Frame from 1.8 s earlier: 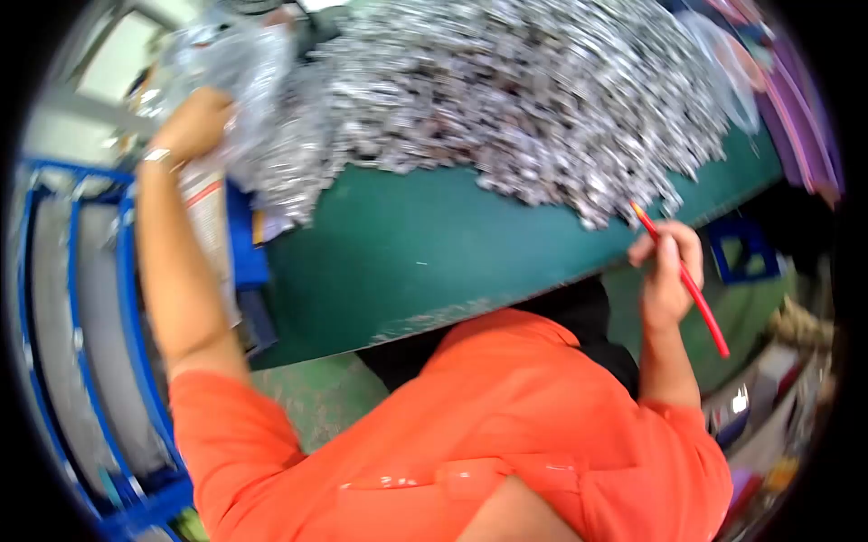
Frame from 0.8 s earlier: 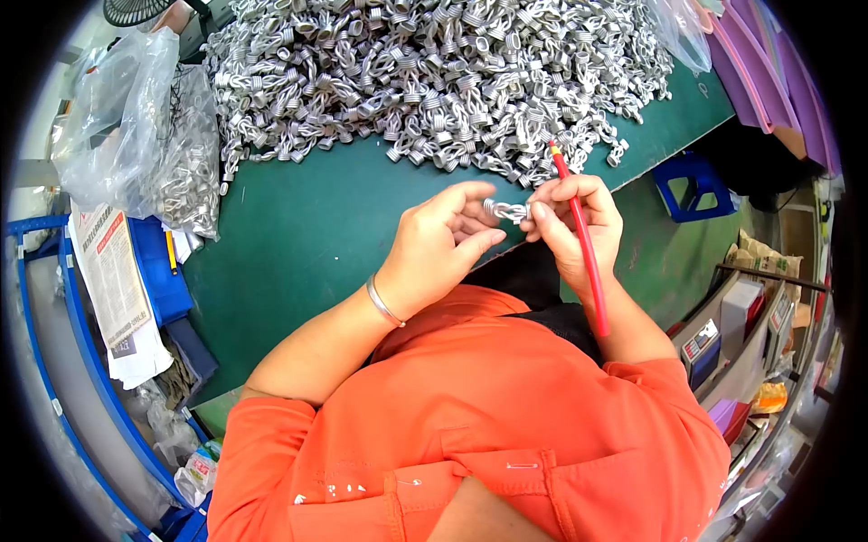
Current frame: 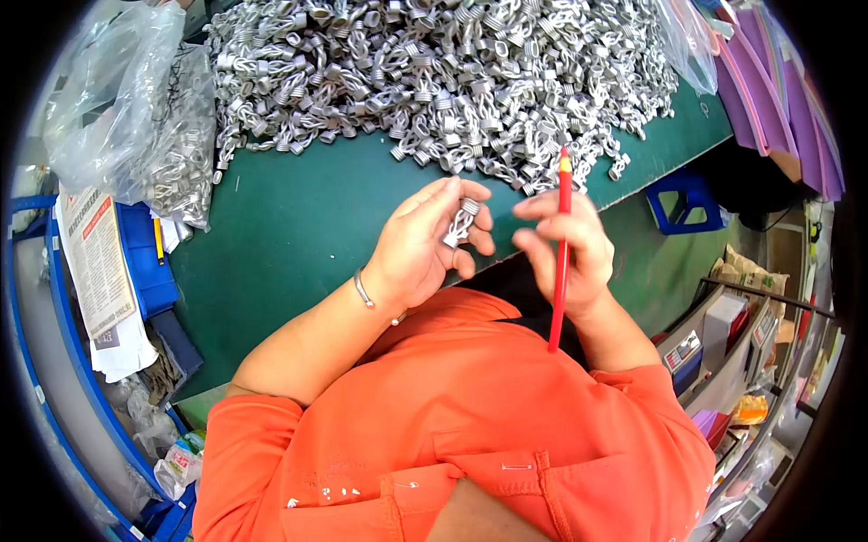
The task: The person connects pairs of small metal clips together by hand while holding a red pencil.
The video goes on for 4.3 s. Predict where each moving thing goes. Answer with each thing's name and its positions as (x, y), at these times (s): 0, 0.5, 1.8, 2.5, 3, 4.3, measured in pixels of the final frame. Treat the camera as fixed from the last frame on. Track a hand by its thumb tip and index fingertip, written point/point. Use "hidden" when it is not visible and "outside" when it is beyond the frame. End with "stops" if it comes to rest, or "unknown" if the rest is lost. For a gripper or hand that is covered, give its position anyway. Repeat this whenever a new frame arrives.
red pencil: (563, 248) (530, 219) (571, 191) (590, 179) (570, 206) (568, 195)
handful of silver metal clips: (461, 224) (449, 212) (462, 205) (474, 226) (450, 198) (450, 218)
left hand: (461, 185)/(485, 192) (487, 211)/(467, 172) (484, 211)/(491, 174) (487, 224)/(492, 172) (434, 170)/(461, 161) (470, 193)/(481, 181)
right hand: (515, 231)/(543, 223) (510, 198)/(521, 196) (539, 156)/(561, 151) (553, 139)/(578, 128) (532, 166)/(547, 167) (526, 163)/(549, 157)

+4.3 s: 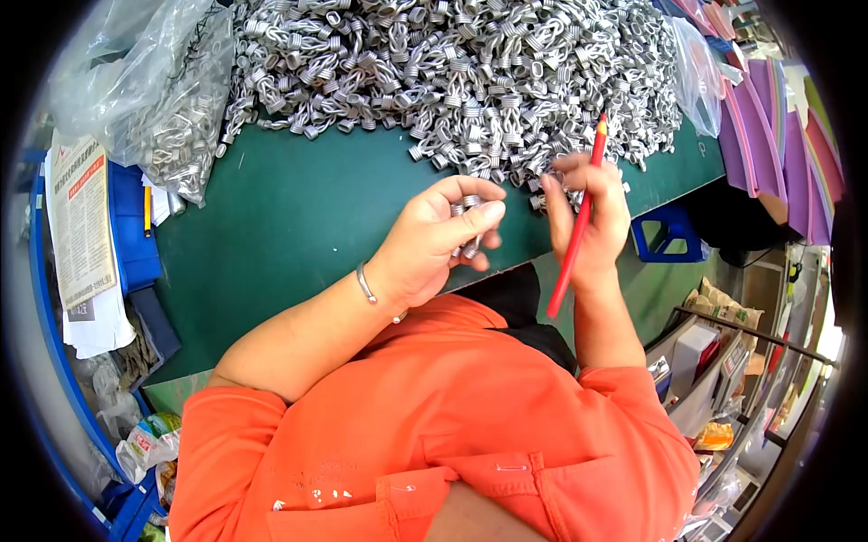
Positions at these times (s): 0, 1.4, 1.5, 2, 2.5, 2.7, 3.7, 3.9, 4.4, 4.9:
red pencil: (580, 217) (589, 231) (585, 236) (556, 195) (593, 212) (591, 216) (535, 175) (521, 178) (564, 214) (561, 224)
handful of silver metal clips: (467, 225) (456, 207) (458, 217) (453, 224) (456, 218) (453, 205) (448, 222) (451, 216) (441, 205) (443, 206)
silver metal clip: hidden hidden hidden hidden (562, 162) (515, 190) hidden hidden hidden hidden
left hand: (491, 203)/(500, 193) (499, 216)/(495, 187) (493, 209)/(495, 187) (490, 205)/(486, 203) (496, 203)/(492, 192) (499, 211)/(492, 190) (468, 178)/(469, 187) (471, 183)/(472, 186) (473, 178)/(475, 174) (473, 179)/(472, 172)
right hand: (544, 182)/(569, 179) (531, 219)/(572, 194) (523, 226)/(572, 210) (528, 181)/(551, 161) (563, 160)/(582, 165) (548, 189)/(565, 179) (504, 159)/(521, 141) (497, 160)/(510, 147) (512, 199)/(536, 191) (504, 205)/(539, 200)

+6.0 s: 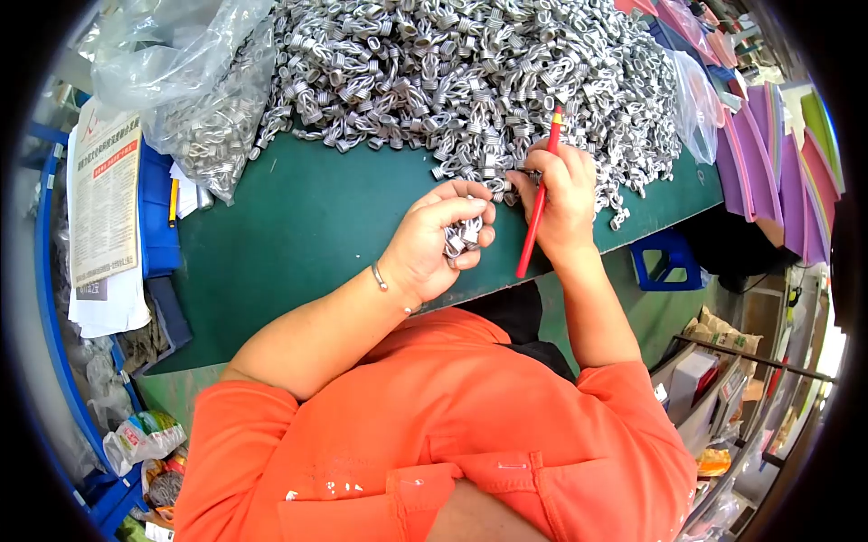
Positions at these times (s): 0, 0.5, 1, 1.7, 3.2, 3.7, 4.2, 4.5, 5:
red pencil: (541, 192) (597, 240) (545, 270) (518, 206) (484, 196) (465, 196) (704, 128) (698, 120) (489, 223)
handful of silver metal clips: (462, 236) (328, 384) hidden hidden hidden hidden hidden hidden hidden
small bunch of silver metal clips: hidden (532, 198) (467, 259) (410, 269) (401, 198) (390, 174) (388, 174) (386, 173) (387, 195)
left hand: (480, 204)/(485, 195) (337, 366)/(351, 362) (413, 327)/(414, 309) (407, 238)/(429, 237) (427, 189)/(420, 191) (413, 167)/(405, 170) unknown
right hand: (520, 174)/(533, 162) (560, 196)/(571, 192) (498, 251)/(511, 237) (490, 178)/(507, 174) (476, 175)/(478, 164) (461, 180)/(458, 167) (719, 113)/(725, 109) (708, 97)/(715, 106) (478, 221)/(477, 209)

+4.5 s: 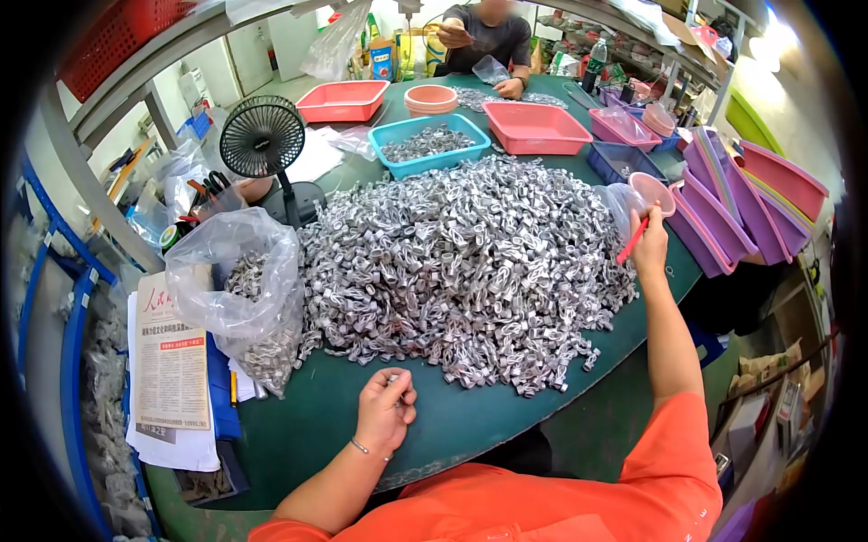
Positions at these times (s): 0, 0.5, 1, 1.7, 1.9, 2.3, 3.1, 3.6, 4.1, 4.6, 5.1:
red pencil: (633, 240) (468, 403) (452, 389) (443, 388) (442, 394) (453, 393) (437, 401) (564, 279) (525, 103) (503, 104) (518, 95)
small bunch of silver metal clips: (393, 381) (396, 395) (396, 397) (407, 403) (399, 398) (402, 397) (383, 391) (390, 391) hidden hidden hidden
left hand: (405, 374)/(403, 375) (384, 368)/(403, 373) (384, 369)/(403, 374) (408, 373)/(417, 376) (394, 368)/(409, 376) (401, 371)/(410, 372) (377, 363)/(387, 364) (387, 363)/(393, 365) stops
right hand: (635, 213)/(644, 216) (461, 403)/(457, 396) (449, 386)/(441, 380) (433, 380)/(434, 374) (424, 388)/(430, 380) (432, 385)/(438, 376) (434, 395)/(427, 388) (510, 267)/(496, 265) (509, 92)/(499, 91) (488, 96)/(485, 96) (490, 90)/(484, 86)

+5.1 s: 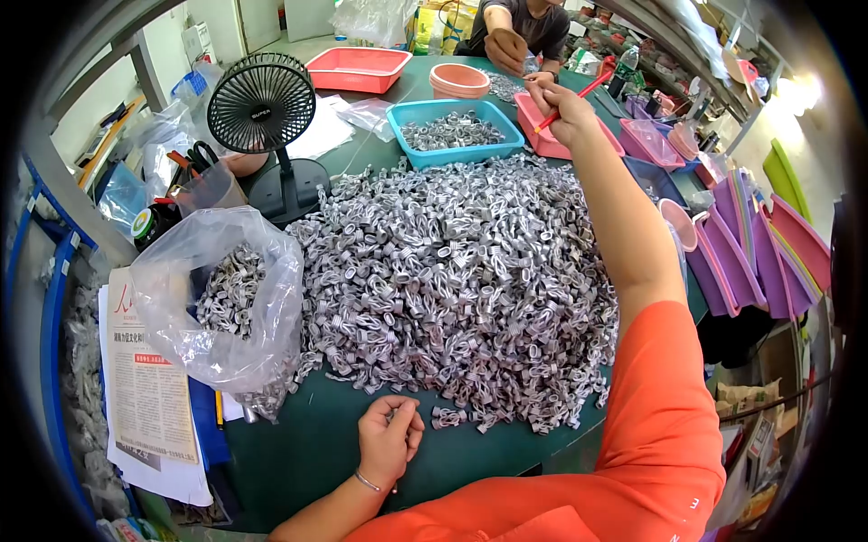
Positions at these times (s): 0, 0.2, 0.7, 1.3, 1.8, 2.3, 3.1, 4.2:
red pencil: (575, 100) (590, 114) (502, 413) (501, 405) (497, 390) (488, 387) (475, 398) (514, 382)
small shiny metal fitting: hidden (550, 98) (448, 429) (445, 427) (444, 422) (443, 421) (442, 423) (480, 421)
left hand: (410, 403)/(415, 406) (411, 406)/(416, 408) (422, 424)/(437, 425) (430, 424)/(438, 434) (431, 422)/(441, 429) (429, 419)/(438, 430) (428, 416)/(436, 434) (424, 414)/(439, 434)
right hand: (545, 88)/(537, 81) (560, 98)/(543, 84) (462, 431)/(448, 395) (460, 427)/(456, 415) (461, 420)/(456, 417) (458, 419)/(453, 416) (452, 427)/(452, 420) (488, 413)/(486, 418)

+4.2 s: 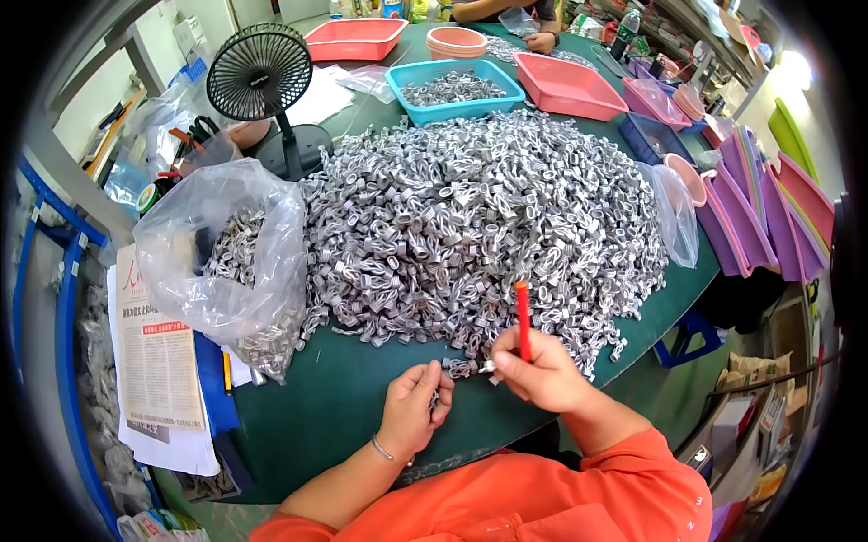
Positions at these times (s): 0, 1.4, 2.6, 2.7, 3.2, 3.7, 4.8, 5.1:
red pencil: (523, 322) (633, 135) (515, 47) (548, 35) (567, 44) (558, 51) (501, 371) (520, 380)
small shiny metal fitting: (490, 366) (589, 120) (468, 42) hidden hidden hidden hidden hidden
left hand: (431, 363)/(448, 384) (425, 359)/(438, 379) (428, 362)/(441, 384) (429, 362)/(441, 382) (427, 359)/(438, 381) (426, 358)/(438, 381) (421, 358)/(427, 354) (459, 386)/(456, 375)
right hand: (497, 356)/(496, 363) (600, 120)/(595, 114) (473, 41)/(474, 37) (509, 35)/(509, 33) (533, 45)/(541, 41) (536, 53)/(532, 53) (482, 381)/(483, 378) (488, 390)/(504, 379)

